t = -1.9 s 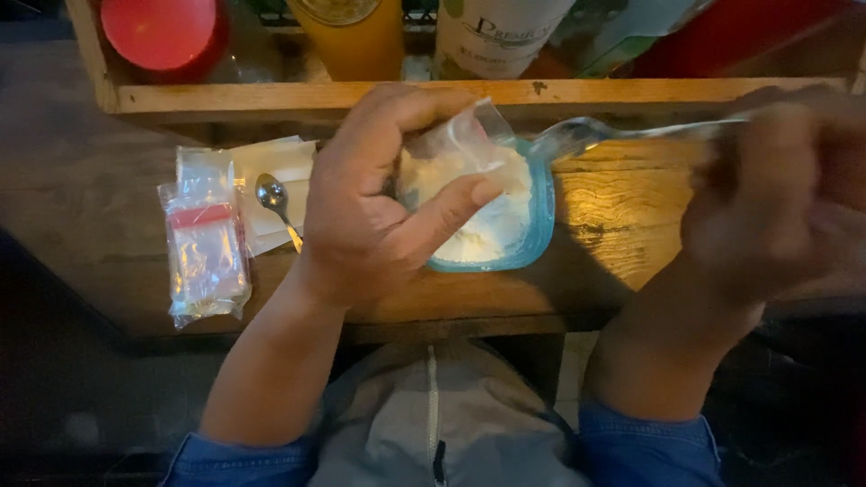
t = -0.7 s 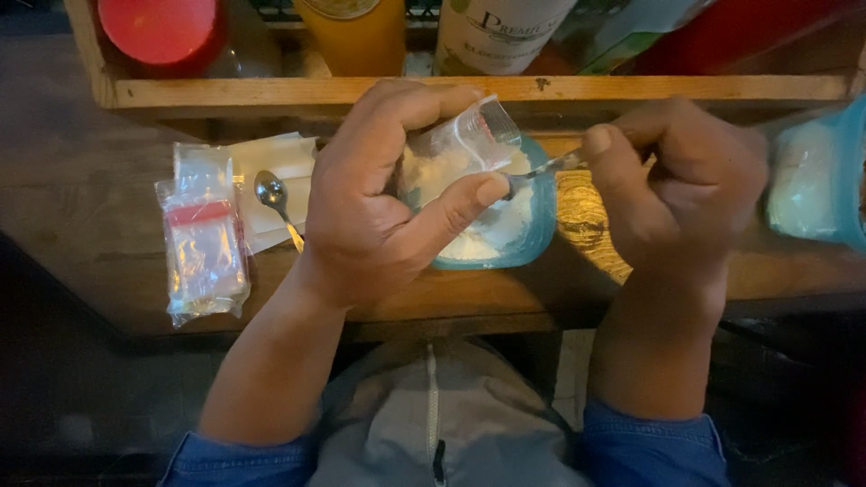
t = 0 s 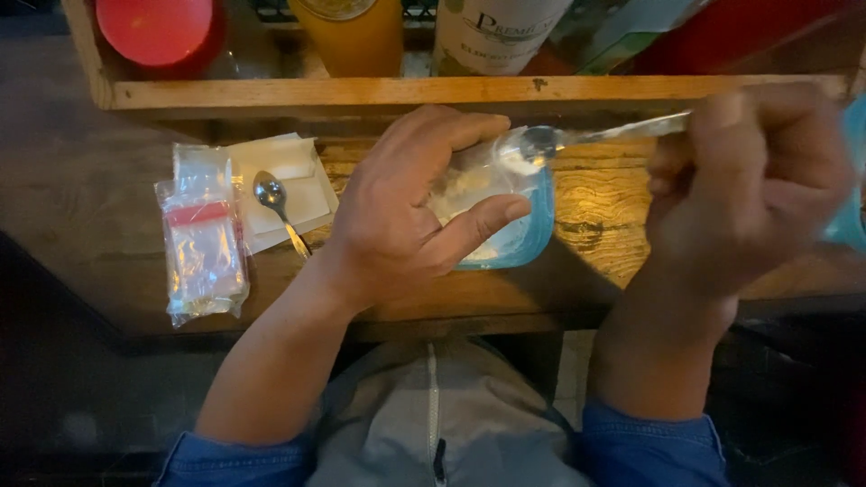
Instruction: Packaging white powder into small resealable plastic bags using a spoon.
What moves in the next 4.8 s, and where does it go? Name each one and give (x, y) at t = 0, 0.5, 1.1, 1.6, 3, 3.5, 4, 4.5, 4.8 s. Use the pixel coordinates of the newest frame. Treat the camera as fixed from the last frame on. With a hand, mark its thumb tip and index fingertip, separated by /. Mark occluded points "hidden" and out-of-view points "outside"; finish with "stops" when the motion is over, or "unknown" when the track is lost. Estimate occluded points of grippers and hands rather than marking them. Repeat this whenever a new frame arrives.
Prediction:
long metal spoon: (612, 133) (595, 152) (548, 150) (507, 175) hidden (561, 199) stops
small clear zip bag with red strip: (484, 173) (478, 163) (456, 146) (391, 141) (501, 188) (512, 186) (523, 183) (516, 196) (510, 192)
left hand: (519, 208)/(501, 123) (517, 199)/(493, 114) (461, 190)/(470, 108) (342, 171)/(436, 95) (516, 235)/(539, 195) (502, 217)/(536, 176) (495, 215)/(534, 141) (515, 247)/(538, 164) (522, 256)/(537, 175)
right hand: (726, 98)/(704, 138) (697, 152)/(676, 163) (595, 124)/(597, 157) (520, 174)/(533, 181) (581, 157)/(581, 169) (595, 155)/(586, 167) (599, 143)/(595, 159) (589, 149)/(587, 168) (584, 156)/(582, 174)

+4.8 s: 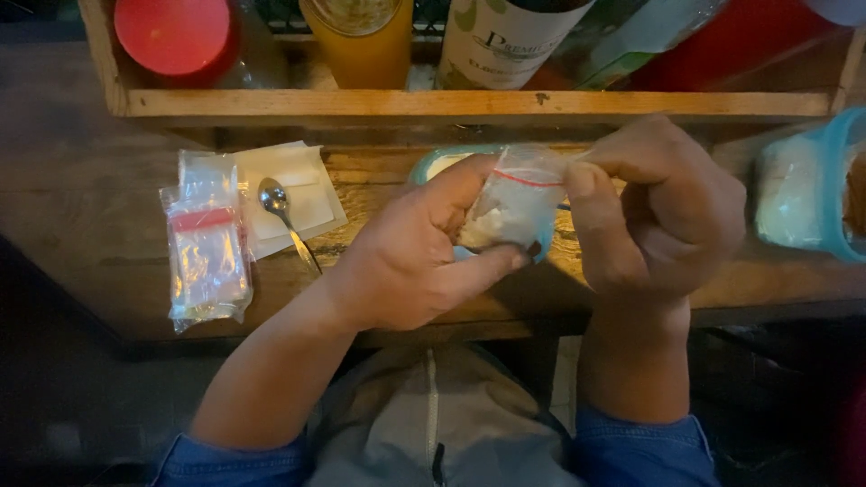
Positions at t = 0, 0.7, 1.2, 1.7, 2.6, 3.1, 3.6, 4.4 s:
small clear zip bag with red strip: (514, 200) (515, 202) (513, 211) (502, 216) (513, 216) (518, 216) (521, 215) (513, 230)
left hand: (526, 262)/(540, 184) (514, 228)/(540, 186) (516, 223)/(523, 201) (514, 212)/(502, 226) (509, 210)/(496, 222) (499, 203)/(492, 208) (503, 207)/(496, 213) (511, 210)/(514, 225)
right hand: (586, 167)/(584, 183) (584, 170)/(582, 184) (559, 183)/(564, 190) (526, 209)/(552, 168) (541, 205)/(587, 165) (551, 201)/(598, 165) (547, 197)/(605, 147) (520, 210)/(558, 158)

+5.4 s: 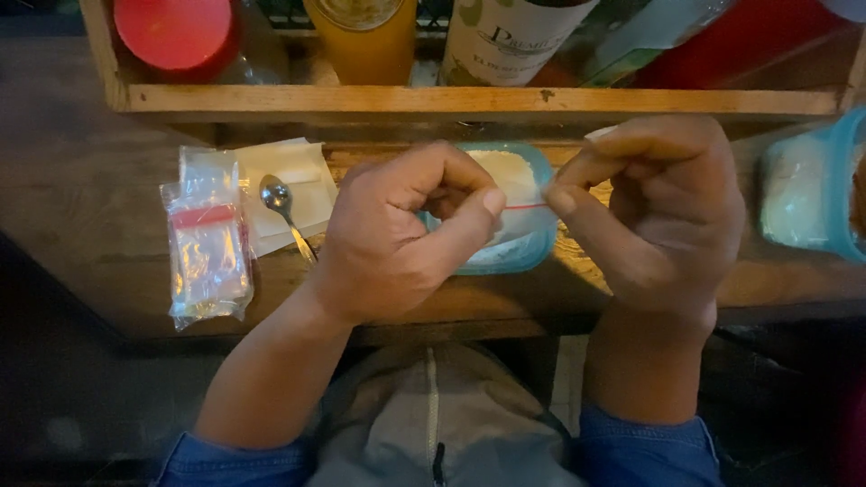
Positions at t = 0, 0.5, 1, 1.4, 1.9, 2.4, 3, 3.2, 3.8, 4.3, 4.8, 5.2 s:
small clear zip bag with red strip: (520, 223) (513, 228) (516, 223) (519, 223) (518, 221) (554, 199) outside stops
left hand: (498, 199)/(495, 212) (515, 212)/(504, 223) (510, 213)/(502, 215) (512, 214)/(503, 222) (503, 200)/(500, 212) (473, 186)/(479, 170) (475, 192)/(479, 176) (479, 192)/(487, 178) (476, 190)/(481, 177) (483, 192)/(491, 182) (489, 197)/(497, 186) (492, 198)/(496, 188)
right hand: (552, 194)/(600, 151) (528, 218)/(570, 150) (540, 209)/(590, 149) (546, 198)/(582, 149) (549, 196)/(589, 138) (608, 192)/(629, 135) outside outside outside (856, 187)/(847, 159) outside outside

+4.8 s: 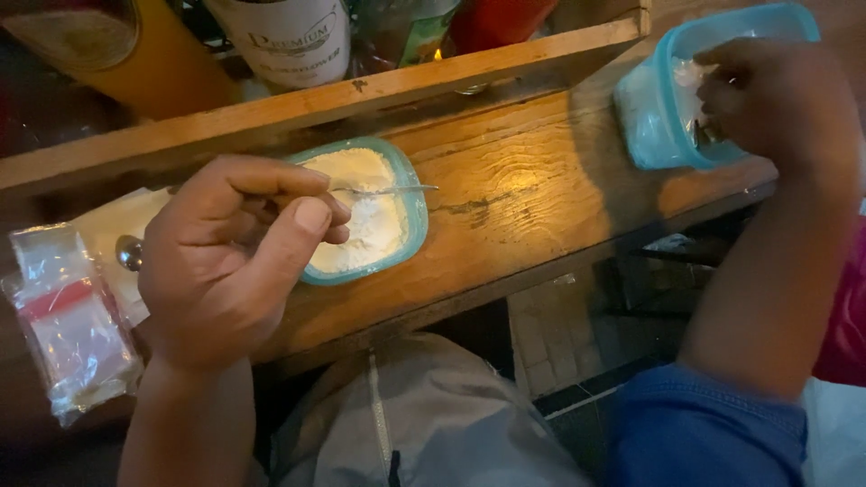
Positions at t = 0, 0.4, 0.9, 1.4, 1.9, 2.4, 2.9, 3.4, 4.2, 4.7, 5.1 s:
long metal spoon: (383, 191) (383, 191) (383, 191) (383, 191) (383, 191) (383, 191) (383, 191) (383, 191) (377, 171) (388, 161) (381, 158)
small clear zip bag with red strip: hidden (717, 75) (632, 147) (345, 216) (329, 196) (330, 202) (259, 167) (193, 170) (211, 159) (212, 158) (222, 158)
left hand: (316, 205)/(324, 192) (318, 206)/(322, 194) (342, 214)/(325, 189) (392, 219)/(341, 155) (384, 204)/(325, 145) (378, 220)/(325, 162) (320, 180)/(233, 117) (234, 206)/(181, 121) (256, 188)/(180, 111) (258, 187)/(184, 111) (263, 192)/(197, 112)
right hand: (717, 84)/(713, 56) (744, 54)/(742, 41) (678, 149)/(689, 111) (349, 156)/(364, 149) (367, 156)/(354, 124) (406, 151)/(394, 126) (422, 137)/(414, 110) (459, 165)/(473, 146) (383, 171)/(401, 172) (399, 144)/(424, 151) (387, 141)/(413, 158)

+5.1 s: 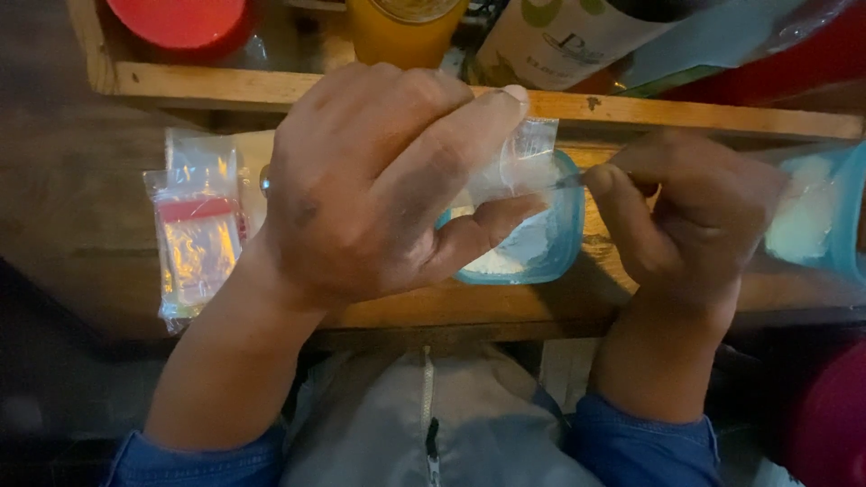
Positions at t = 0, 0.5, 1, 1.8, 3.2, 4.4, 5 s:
long metal spoon: (574, 180) (572, 174) (598, 168) (662, 175) (726, 190) (659, 168) (645, 186)
small clear zip bag with red strip: (513, 162) (516, 165) (517, 170) (535, 207) (518, 183) (519, 179) (530, 200)
left hand: (540, 209)/(512, 109) (546, 203)/(516, 111) (551, 205)/(521, 119) (571, 232)/(550, 167) (563, 216)/(541, 140) (567, 211)/(538, 133) (570, 235)/(556, 158)
right hand: (593, 168)/(603, 190) (588, 157)/(597, 194) (639, 144)/(639, 175) (797, 151)/(757, 182) (785, 170)/(790, 164) (758, 132)/(733, 161) (761, 178)/(726, 210)

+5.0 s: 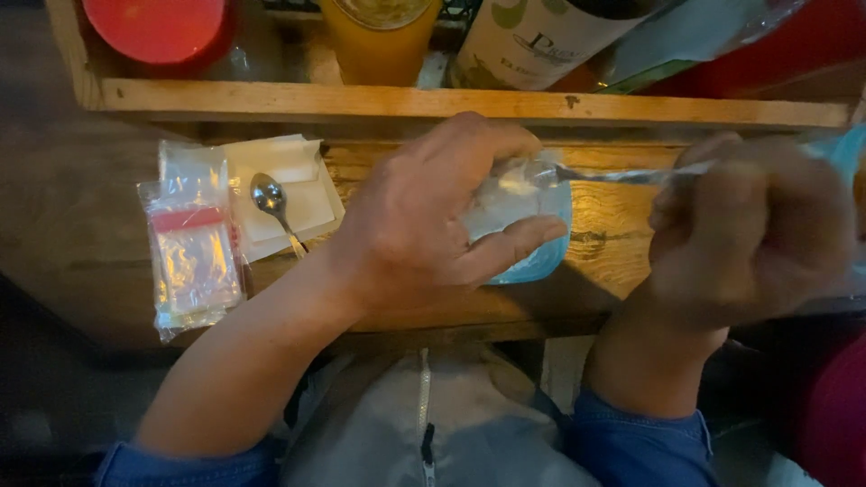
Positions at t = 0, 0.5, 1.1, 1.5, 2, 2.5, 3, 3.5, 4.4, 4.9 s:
long metal spoon: (625, 176) (664, 187) (609, 175) (579, 178) (653, 160) (650, 161) (626, 189) (649, 168) (580, 160) (690, 156)
small clear zip bag with red strip: (511, 193) (504, 186) (491, 165) (492, 165) (500, 175) (506, 193) (504, 187) (499, 172) (488, 158) (502, 189)
left hand: (551, 227)/(536, 151) (548, 220)/(529, 143) (541, 208)/(506, 114) (544, 206)/(510, 113) (543, 214)/(518, 134) (547, 224)/(533, 148) (548, 222)/(526, 142) (545, 215)/(515, 125) (542, 206)/(504, 100) (550, 222)/(532, 146)
right hand: (738, 163)/(706, 197) (803, 284)/(747, 214) (648, 148)/(658, 189) (596, 151)/(610, 189) (748, 113)/(727, 151) (789, 134)/(755, 169) (674, 193)/(700, 203) (752, 164)/(753, 165) (613, 142)/(605, 175) (805, 125)/(770, 155)

